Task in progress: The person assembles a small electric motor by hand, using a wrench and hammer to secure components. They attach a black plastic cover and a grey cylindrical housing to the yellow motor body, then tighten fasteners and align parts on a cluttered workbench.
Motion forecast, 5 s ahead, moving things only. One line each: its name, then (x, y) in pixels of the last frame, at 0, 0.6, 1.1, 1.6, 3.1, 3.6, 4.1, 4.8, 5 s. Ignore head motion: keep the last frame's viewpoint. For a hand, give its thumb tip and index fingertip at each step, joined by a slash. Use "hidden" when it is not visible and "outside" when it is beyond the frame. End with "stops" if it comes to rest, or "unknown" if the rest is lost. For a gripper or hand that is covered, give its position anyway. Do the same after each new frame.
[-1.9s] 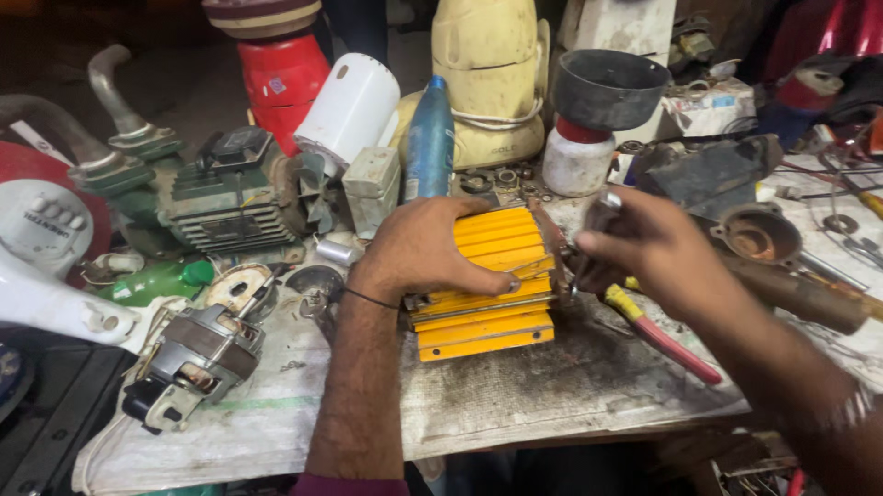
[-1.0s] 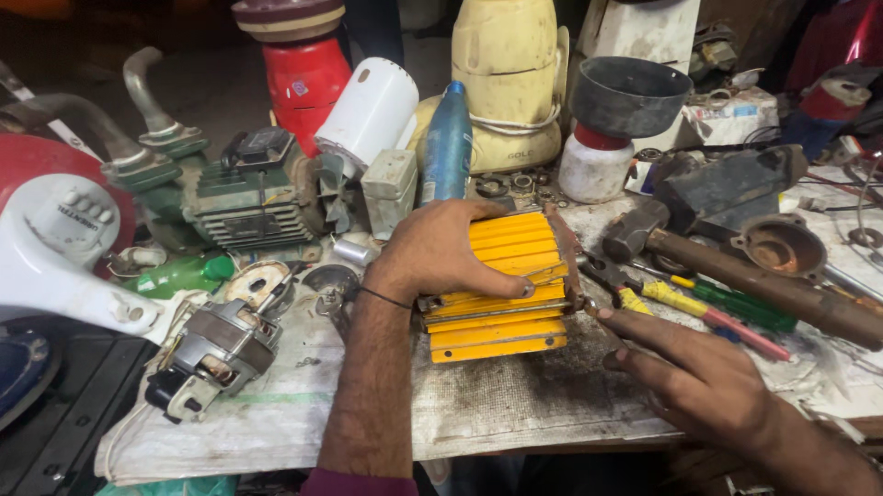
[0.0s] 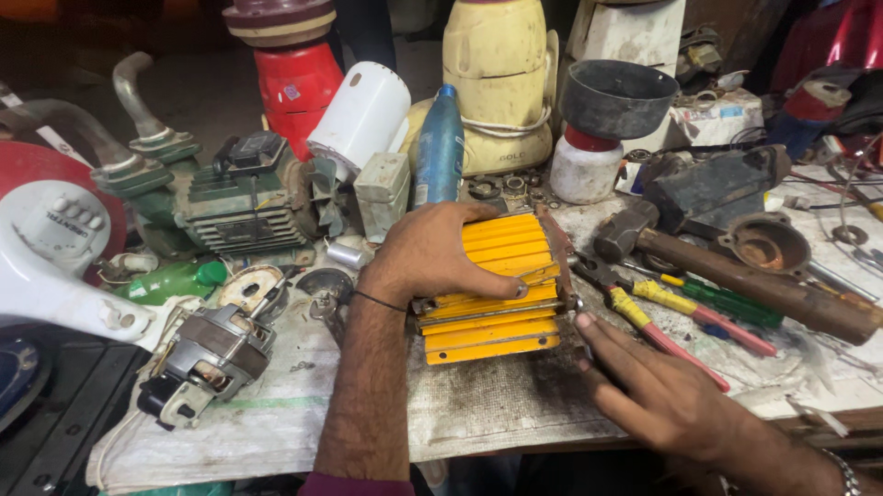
small silver wrench: (589, 340) (600, 252) (641, 266) (600, 321) (615, 340) (626, 334) (631, 220) (598, 319) (624, 316)
right hand: (608, 389)/(609, 374) (594, 252)/(592, 263) (627, 288)/(629, 265) (620, 363)/(630, 347) (642, 364)/(625, 341) (606, 329)/(600, 303) (643, 210)/(628, 222) (617, 362)/(608, 339) (605, 323)/(600, 304)

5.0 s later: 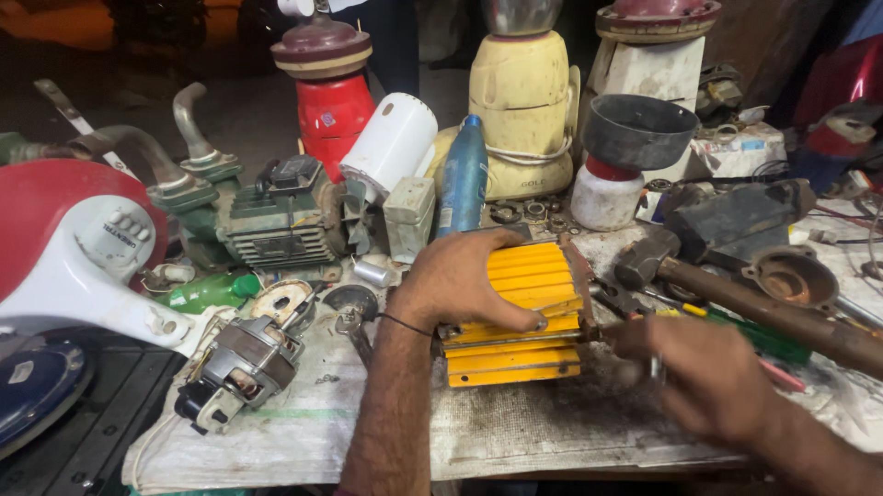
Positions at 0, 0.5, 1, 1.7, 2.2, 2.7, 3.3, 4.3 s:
small silver wrench: (646, 355) (667, 303) (612, 363) (615, 282) (628, 295) (606, 284) (643, 388) (630, 309)
right hand: (626, 362)/(620, 343) (662, 312)/(647, 296) (635, 411)/(623, 381) (603, 307)/(600, 295) (617, 313)/(614, 303) (603, 245)/(604, 278) (655, 402)/(638, 371) (621, 322)/(627, 329)

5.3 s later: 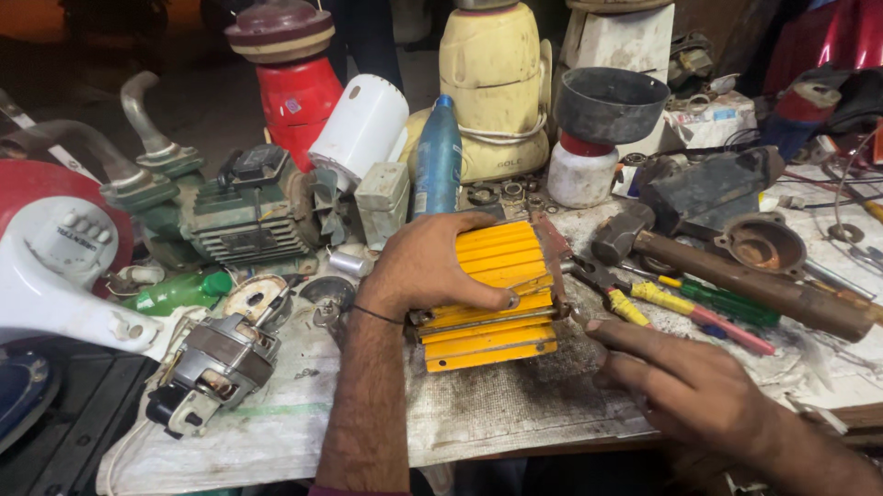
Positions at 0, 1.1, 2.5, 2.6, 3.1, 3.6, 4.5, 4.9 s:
yellow electric motor: (488, 293) (487, 302) (499, 305) (498, 305) (494, 306) (480, 313) stops
small silver wrench: (607, 354) (616, 375) (607, 264) (601, 266) (585, 215) (617, 295) (613, 306) (611, 311)
left hand: (502, 302)/(487, 225) (507, 330)/(494, 234) (579, 391)/(508, 258) (584, 380)/(511, 261) (583, 377)/(511, 259) (358, 309)/(366, 295) (352, 307)/(368, 285) (349, 310)/(361, 307)
right hand: (633, 381)/(614, 354) (629, 385)/(596, 356) (594, 280)/(591, 254) (596, 282)/(588, 256) (591, 229)/(580, 237) (629, 348)/(610, 307) (570, 302)/(571, 290) (592, 283)/(589, 271)

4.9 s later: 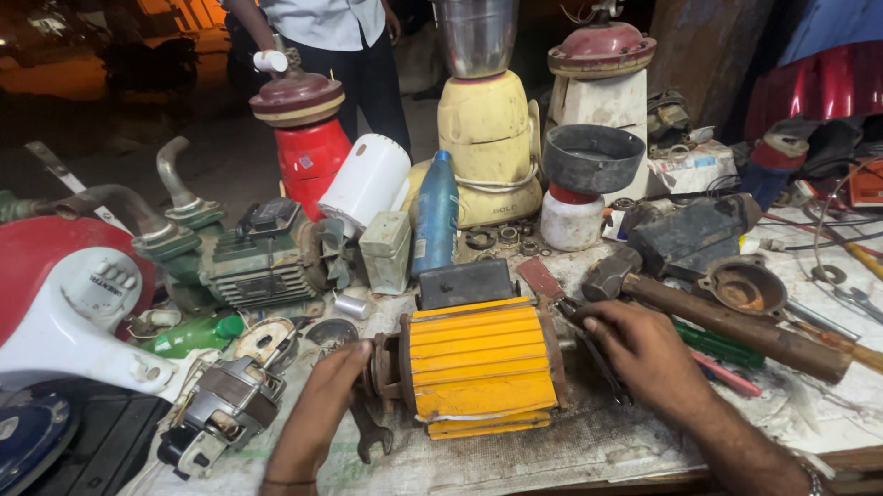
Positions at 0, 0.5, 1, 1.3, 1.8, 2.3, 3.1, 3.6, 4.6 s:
yellow electric motor: (479, 358) (486, 359) (485, 360) (469, 361) (471, 365) (481, 367) (487, 363) (502, 359) (505, 355)
small silver wrench: (600, 358) (603, 376) stops
hammer with wooden handle: (706, 316) (700, 310) (716, 332) (672, 425) (718, 390) (657, 405) (692, 387) (764, 375) (607, 359)
left hand: (356, 353)/(368, 349) (372, 343)/(372, 332) (360, 346)/(375, 360) (354, 359)/(353, 340) (353, 352)/(370, 368) (359, 354)/(384, 378) (349, 363)/(372, 346) (386, 377)/(381, 333) (403, 356)/(397, 322)
right hand: (590, 327)/(587, 314) (673, 318)/(700, 303) (749, 378)/(713, 374) (701, 486)/(696, 463) (741, 440)/(706, 414) (693, 455)/(654, 418) (726, 431)/(697, 409) (781, 460)/(764, 401) (643, 421)/(636, 338)

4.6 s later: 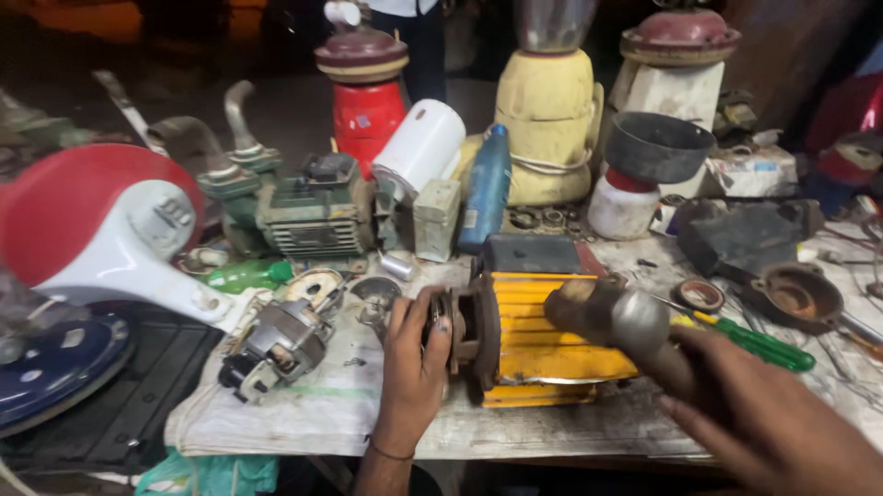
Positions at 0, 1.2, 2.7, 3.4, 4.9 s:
yellow electric motor: (545, 331) (547, 357) (529, 342) (529, 342) (541, 342)
hammer with wooden handle: (648, 344) (365, 314) (736, 320) stops
left hand: (445, 319)/(439, 288) (445, 376)/(422, 325) (414, 368)/(412, 331) (420, 342)/(409, 322) (415, 318)/(427, 336)
right hand: (672, 411)/(674, 331) (442, 339)/(357, 317) (625, 341)/(610, 309) (602, 323)/(590, 313) (619, 316)/(596, 327)

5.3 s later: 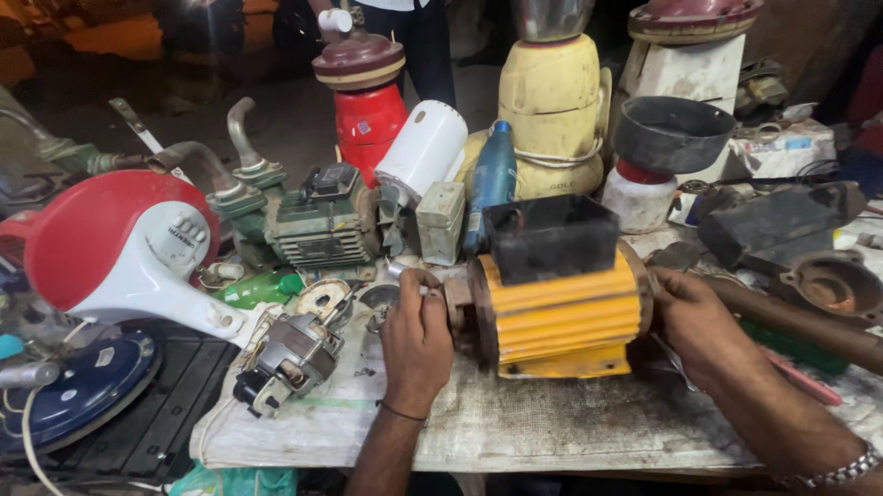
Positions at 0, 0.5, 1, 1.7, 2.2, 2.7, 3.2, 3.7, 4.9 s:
yellow electric motor: (557, 300) (557, 321) (559, 322) (559, 318) (586, 357) (509, 334) (507, 338) (526, 337) (515, 333)
hammer with wooden handle: (766, 311) (766, 311) (766, 311) (766, 311) (766, 311) (766, 311) (766, 311) (766, 311) (684, 382)
left hand: (429, 302)/(431, 290) (434, 330)/(436, 318) (435, 343)/(439, 316) (598, 326)/(474, 259) (649, 327)/(535, 223) (545, 361)/(563, 195) (554, 319)/(563, 252) (548, 362)/(590, 270) (571, 354)/(563, 210)
right hand: (645, 283)/(623, 279) (645, 303)/(627, 313) (654, 315)/(651, 302) (634, 332)/(621, 253) (605, 400)/(669, 316) (579, 415)/(558, 382) (514, 390)/(496, 417) (662, 388)/(666, 362) (697, 445)/(697, 388)

